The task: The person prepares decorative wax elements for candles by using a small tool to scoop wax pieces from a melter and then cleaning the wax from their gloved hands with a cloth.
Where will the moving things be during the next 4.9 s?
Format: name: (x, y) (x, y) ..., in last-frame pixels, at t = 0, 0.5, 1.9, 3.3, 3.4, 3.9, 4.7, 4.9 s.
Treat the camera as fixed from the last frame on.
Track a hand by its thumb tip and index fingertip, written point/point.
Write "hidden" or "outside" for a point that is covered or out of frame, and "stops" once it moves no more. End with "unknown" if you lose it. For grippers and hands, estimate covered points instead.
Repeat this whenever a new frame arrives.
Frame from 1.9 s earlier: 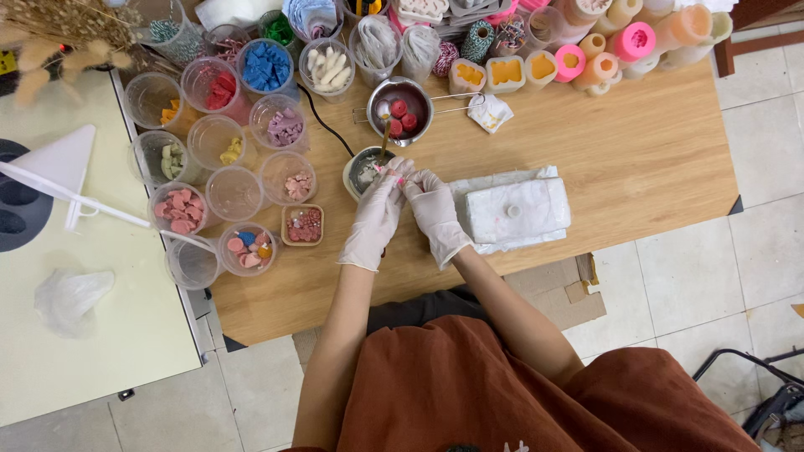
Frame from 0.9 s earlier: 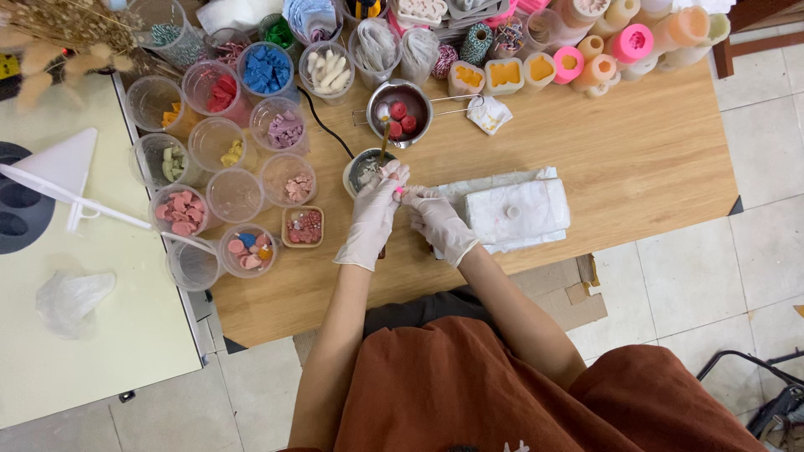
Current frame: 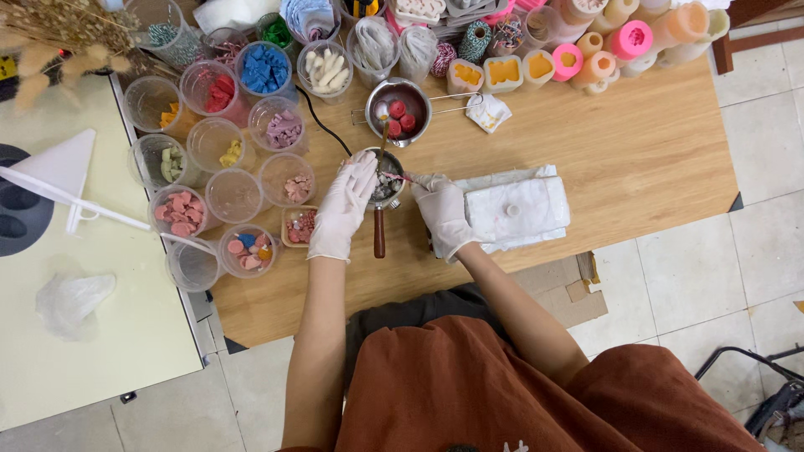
small pink plastic scoop: (402, 178) (395, 181) (401, 166) (406, 162) (408, 163) (409, 166) (386, 140) (393, 139)
left hand: (349, 164)/(362, 154) (349, 162)/(360, 157) (342, 164)/(361, 154) (343, 167)/(348, 161) (343, 167)/(347, 162) (335, 173)/(347, 166) (310, 228)/(317, 224) (314, 227)/(321, 226)
right hand: (414, 188)/(410, 176) (420, 193)/(406, 179) (414, 166)/(421, 167) (418, 159)/(429, 157) (421, 159)/(431, 158) (420, 171)/(416, 159) (398, 159)/(399, 161) (400, 162)/(396, 173)

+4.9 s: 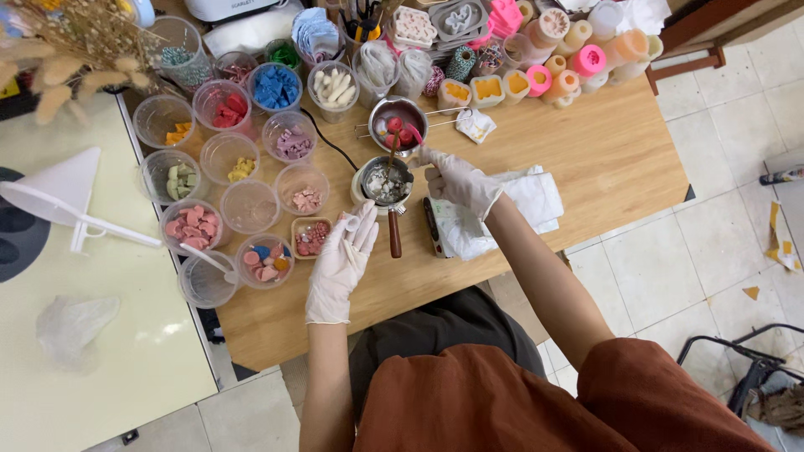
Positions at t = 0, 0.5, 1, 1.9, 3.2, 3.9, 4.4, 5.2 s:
small pink plastic scoop: (416, 136) (393, 160) (401, 159) (510, 125) (479, 144) (493, 143) stops
white wiping cloth: (643, 14) (643, 14) (643, 14) (643, 14) (643, 14) (643, 14) (643, 14) (658, 35)
stained folded white tissue: (475, 124) (475, 124) (475, 124) (475, 124) (474, 136) (478, 141) (477, 148) (477, 148)
left hand: (345, 218)/(352, 216) (400, 222)/(408, 213) (389, 228)/(398, 221) (425, 202)/(427, 193) (483, 144)/(480, 139) (480, 158)/(464, 148) (531, 129)/(517, 109) (552, 119)/(595, 93)
right hand: (422, 156)/(418, 167) (408, 158)/(411, 159) (426, 167)/(418, 166) (518, 136)/(512, 138) (479, 157)/(478, 155) (499, 157)/(501, 145) (581, 105)/(579, 104) (695, 23)/(691, 20)

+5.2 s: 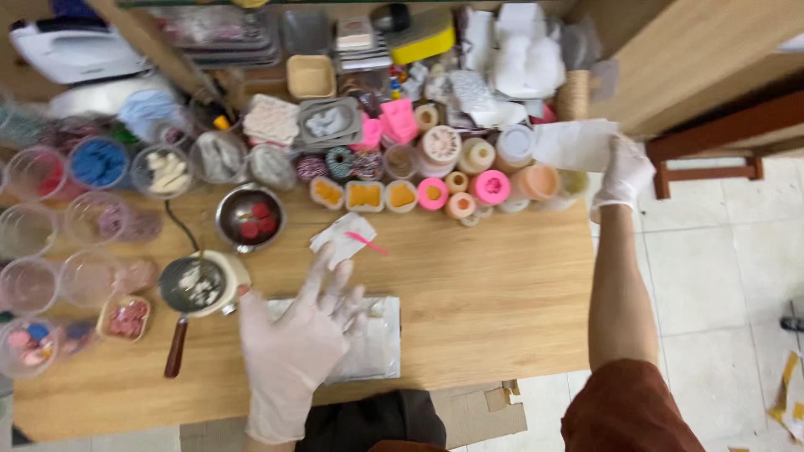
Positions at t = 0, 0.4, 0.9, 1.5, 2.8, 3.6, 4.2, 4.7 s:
white wiping cloth: (575, 143) (532, 193) (288, 324) (273, 326) (282, 379) (250, 356) (295, 322) (261, 363)
left hand: (244, 283)/(332, 250) (255, 325)/(330, 257) (281, 348)/(273, 307) (243, 346)/(242, 322) (265, 377)/(274, 371) (255, 368)/(239, 331) (230, 401)/(197, 331) (229, 357)/(218, 351)
right hand: (614, 139)/(614, 133) (549, 230)/(552, 224) (302, 344)/(308, 318) (290, 330)/(290, 323) (287, 315)/(259, 292) (270, 348)/(257, 350) (299, 337)/(291, 330) (279, 350)/(289, 355)

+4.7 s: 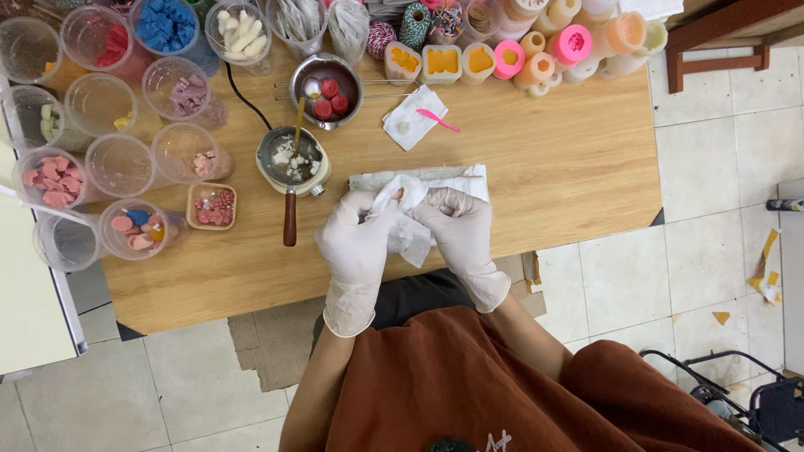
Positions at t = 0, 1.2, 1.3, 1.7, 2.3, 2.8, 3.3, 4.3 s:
white wiping cloth: (403, 216) (403, 219) (398, 218) (403, 226) (409, 270) (382, 283) (368, 277) (370, 263)
left hand: (388, 201)/(376, 196) (385, 208)/(384, 192) (382, 209)/(378, 189) (374, 215)/(388, 199) (404, 267)/(409, 261) (375, 276)/(381, 273) (352, 276)/(362, 263) (353, 271)/(360, 258)
right hand: (414, 204)/(423, 210) (463, 175)/(425, 184) (425, 208)/(414, 195) (435, 234)/(416, 222) (426, 264)/(426, 263) (398, 273)/(399, 271) (382, 259)/(381, 257) (385, 254)/(377, 250)

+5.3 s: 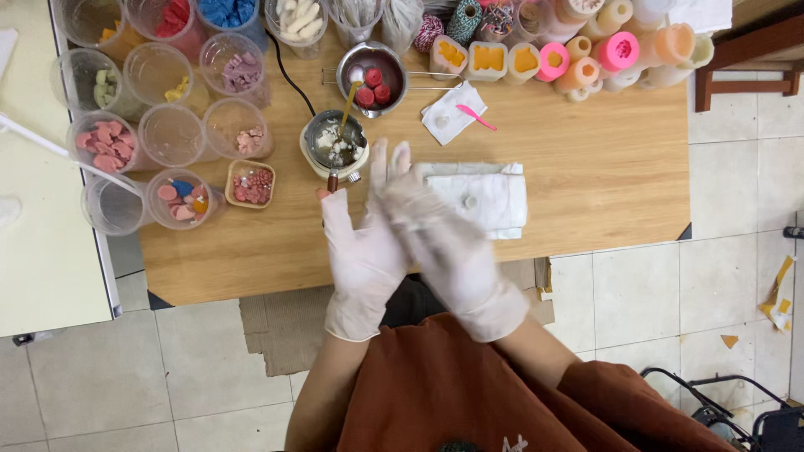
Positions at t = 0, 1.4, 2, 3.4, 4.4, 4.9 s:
white wiping cloth: hidden (350, 270) (391, 226) (404, 161) (374, 169) (330, 250)
left hand: (323, 187)/(381, 143) (227, 211)/(318, 97) (260, 168)/(335, 85) (358, 291)/(339, 263) (363, 312)/(348, 286) (369, 318)/(357, 293)
right hand: (402, 224)/(397, 206) (390, 312)/(378, 299) (412, 233)/(396, 225) (402, 148)/(402, 142) (386, 204)/(381, 187) (345, 266)/(321, 255)

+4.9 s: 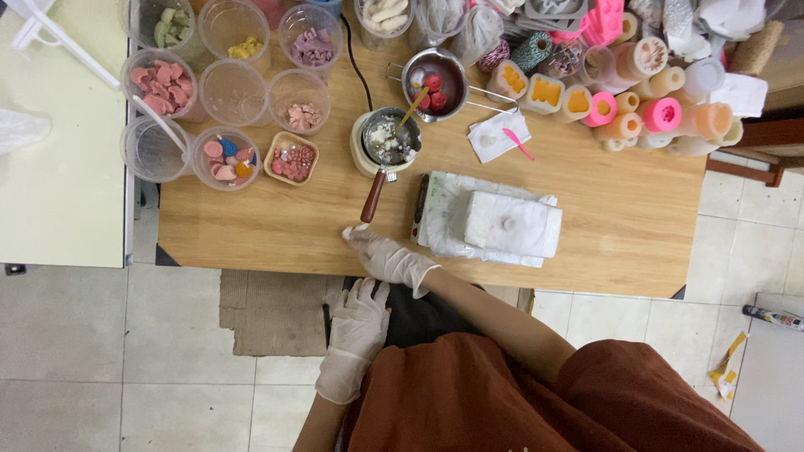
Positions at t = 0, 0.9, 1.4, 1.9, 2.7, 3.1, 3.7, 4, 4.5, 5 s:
white wiping cloth: (353, 234) (364, 229) (411, 176) (405, 227) (404, 256) (409, 253) (444, 250) (455, 254) (473, 254) (484, 262)
left hand: (387, 311)/(380, 283) (375, 318)/(367, 304) (357, 317)/(351, 312) (330, 306)/(339, 304) (336, 258)/(334, 269) (335, 264)/(335, 267) (391, 162)/(380, 162) (399, 132)/(393, 128) (421, 218)/(423, 206) (388, 209)/(399, 184)
right hand: (363, 253)/(342, 236) (367, 248)/(376, 229) (431, 209)/(418, 185) (403, 237)/(395, 220) (426, 250)/(416, 246) (431, 248)/(420, 244) (459, 245)/(452, 240) (472, 248)/(465, 244) (482, 241)/(476, 241) (494, 246)/(488, 247)

